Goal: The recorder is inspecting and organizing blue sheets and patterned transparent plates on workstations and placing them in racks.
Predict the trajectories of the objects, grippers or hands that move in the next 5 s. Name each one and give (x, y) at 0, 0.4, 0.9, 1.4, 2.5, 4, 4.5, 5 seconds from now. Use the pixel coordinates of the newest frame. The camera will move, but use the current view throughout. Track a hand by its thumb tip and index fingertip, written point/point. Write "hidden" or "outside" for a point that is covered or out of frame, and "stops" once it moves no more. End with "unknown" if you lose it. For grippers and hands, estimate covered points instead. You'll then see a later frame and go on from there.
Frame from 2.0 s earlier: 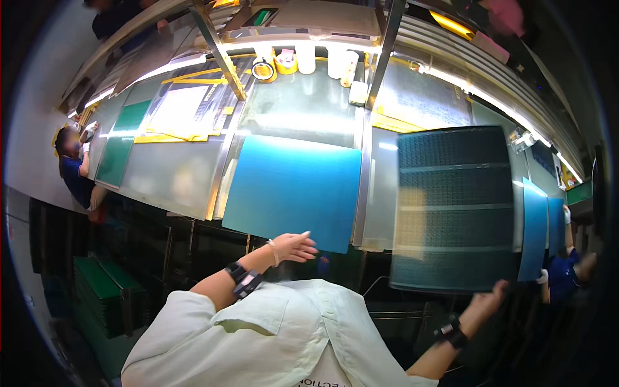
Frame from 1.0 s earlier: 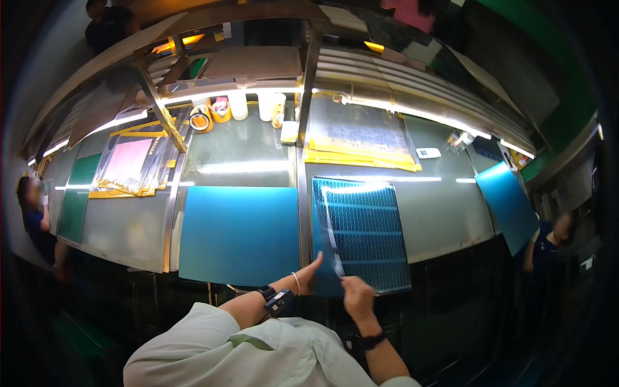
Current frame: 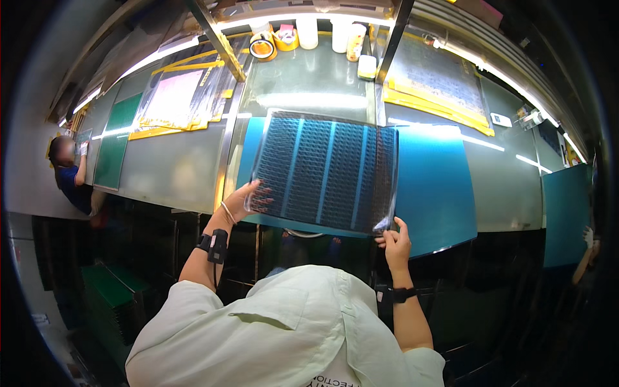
transparent film with striped pattern: (324, 174) (302, 179) (303, 176) (304, 173) (298, 174) (297, 174) (299, 173) (295, 168)
left hand: (255, 181)/(265, 183) (239, 206)/(235, 214) (239, 206)/(235, 208) (237, 212)/(237, 210) (240, 213)/(235, 215) (240, 217)/(237, 221) (241, 219)/(240, 228) (238, 218)/(225, 202)
right hand: (388, 231)/(390, 222) (367, 238)/(371, 241) (367, 234)/(371, 237) (373, 231)/(375, 234) (376, 234)/(378, 237) (377, 234)/(379, 237) (363, 198)/(365, 179) (369, 146)/(375, 129)

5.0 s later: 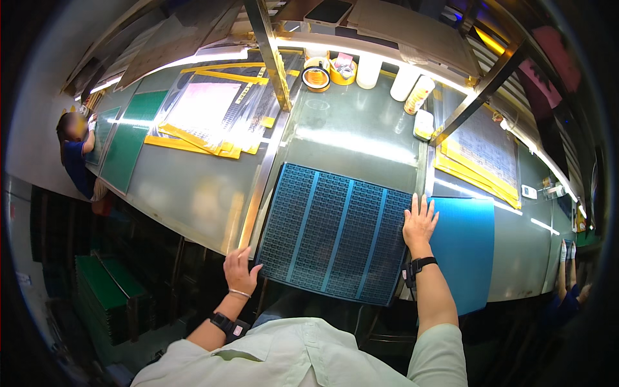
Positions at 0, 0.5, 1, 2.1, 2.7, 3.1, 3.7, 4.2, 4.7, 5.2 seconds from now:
blue panel: (462, 253) (462, 253) (462, 253) (462, 253) (450, 246) (470, 290) (454, 275) (434, 258) (453, 259) (453, 259)
transparent film with striped pattern: hidden hidden hidden hidden hidden (477, 301) (455, 276) (504, 294) (416, 245) (356, 229)
left hand: (260, 266)/(249, 249) (300, 179)/(286, 160) (292, 181)/(272, 161) (314, 262)/(315, 222) (316, 251)/(312, 214) (430, 256)/(443, 271) (403, 251)/(417, 256) (408, 255)/(397, 261) (358, 220)/(384, 232) (278, 233)/(276, 232)
right hand: (408, 212)/(418, 195) (408, 214)/(419, 198) (376, 328)/(387, 310) (413, 208)/(411, 210) (451, 295)/(447, 293) (449, 354)/(463, 343) (376, 308)/(389, 298) (486, 330)/(485, 330) (443, 343)/(448, 340) (383, 300)/(385, 300)

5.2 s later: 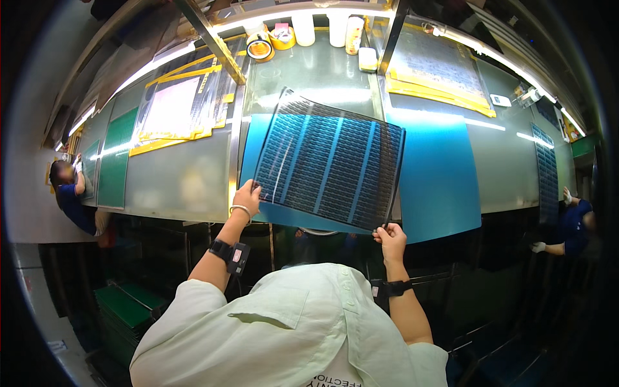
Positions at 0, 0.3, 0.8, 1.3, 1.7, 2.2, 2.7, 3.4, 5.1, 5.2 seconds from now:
blue panel: (314, 172) (314, 172) (314, 172) (314, 172) (314, 172) (314, 172) (314, 172) (314, 172) outside outside
transparent film with striped pattern: (329, 163) (312, 170) (312, 169) (311, 168) (312, 169) (312, 172) (312, 172) (312, 172) outside outside
left hand: (260, 188)/(259, 189) (245, 207)/(246, 208) (246, 207)/(246, 208) (244, 212)/(240, 205) (248, 212)/(239, 196) (245, 221)/(251, 208) (269, 147)/(258, 132) (267, 135)/(250, 121) (323, 223)/(326, 224) (317, 226)/(320, 228)
right hand: (380, 228)/(382, 227) (369, 232)/(377, 232) (368, 231)/(376, 229) (374, 230)/(381, 228) (379, 227)/(388, 221) (374, 144)/(383, 128) (374, 143)/(381, 125) (371, 240)/(385, 219) (494, 9)/(488, 7) (492, 65)/(488, 65)

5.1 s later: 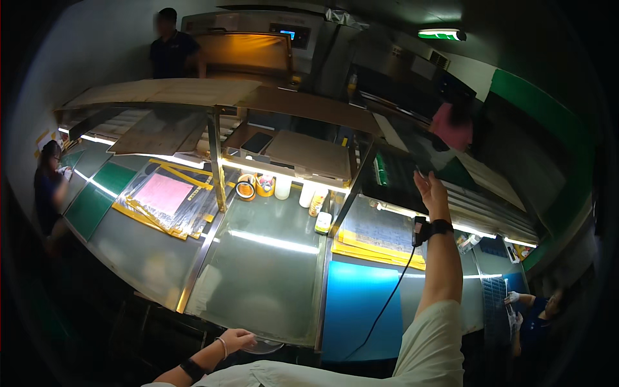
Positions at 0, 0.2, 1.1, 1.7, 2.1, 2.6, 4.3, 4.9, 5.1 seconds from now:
blue panel: (364, 310) (364, 310) (346, 313) (139, 342) outside outside (143, 383) (151, 383) hidden
blue panel: (421, 147) (434, 159) hidden hidden hidden hidden hidden hidden hidden
transparent film with striped pattern: (421, 145) (434, 157) hidden hidden hidden hidden hidden hidden hidden
left hand: (256, 335)/(258, 338) (250, 337)/(253, 340) (253, 339)/(252, 340) (142, 377)/(144, 373) outside outside outside outside outside
right hand: (430, 175)/(426, 174) (421, 223)/(420, 223) (377, 366)/(375, 361) (244, 316)/(238, 308) (254, 302)/(251, 284) (254, 309)/(249, 290) (226, 332)/(238, 330) (219, 335)/(229, 336) (222, 333)/(232, 336)

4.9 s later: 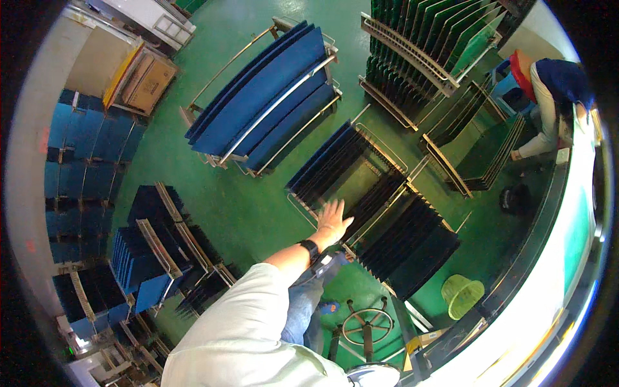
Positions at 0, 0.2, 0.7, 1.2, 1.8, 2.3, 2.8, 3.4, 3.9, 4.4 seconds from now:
left hand: (351, 222)/(340, 206) (321, 278)/(311, 274) (303, 292)/(298, 289) (290, 283)/(286, 279) (328, 278)/(322, 272) (364, 348)/(365, 337) outside outside/(306, 384) (385, 243)/(382, 243) (397, 245)/(390, 242)
right hand: (384, 374)/(377, 374) (383, 380)/(375, 379) outside outside outside outside outside outside outside outside

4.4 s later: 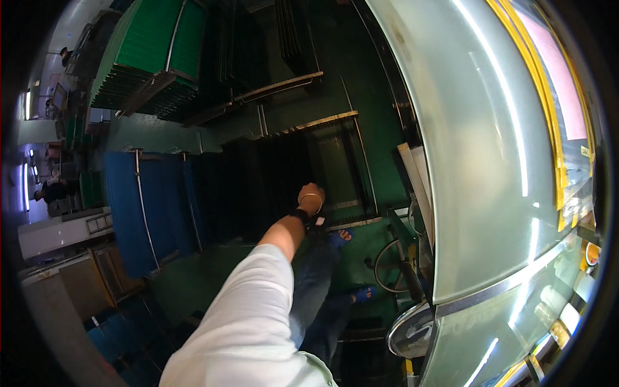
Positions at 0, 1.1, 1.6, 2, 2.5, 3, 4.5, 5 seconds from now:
transparent film with black block pattern: outside outside outside outside hidden (444, 386) (469, 321) (474, 318)
blue panel: hidden (495, 368) (476, 333) stops
left hand: (317, 188)/(313, 193) (417, 377)/(387, 379) (427, 345)/(415, 348) outside/(421, 380) outside (468, 366)/(465, 368) (424, 298)/(428, 289) (427, 306)/(425, 302)

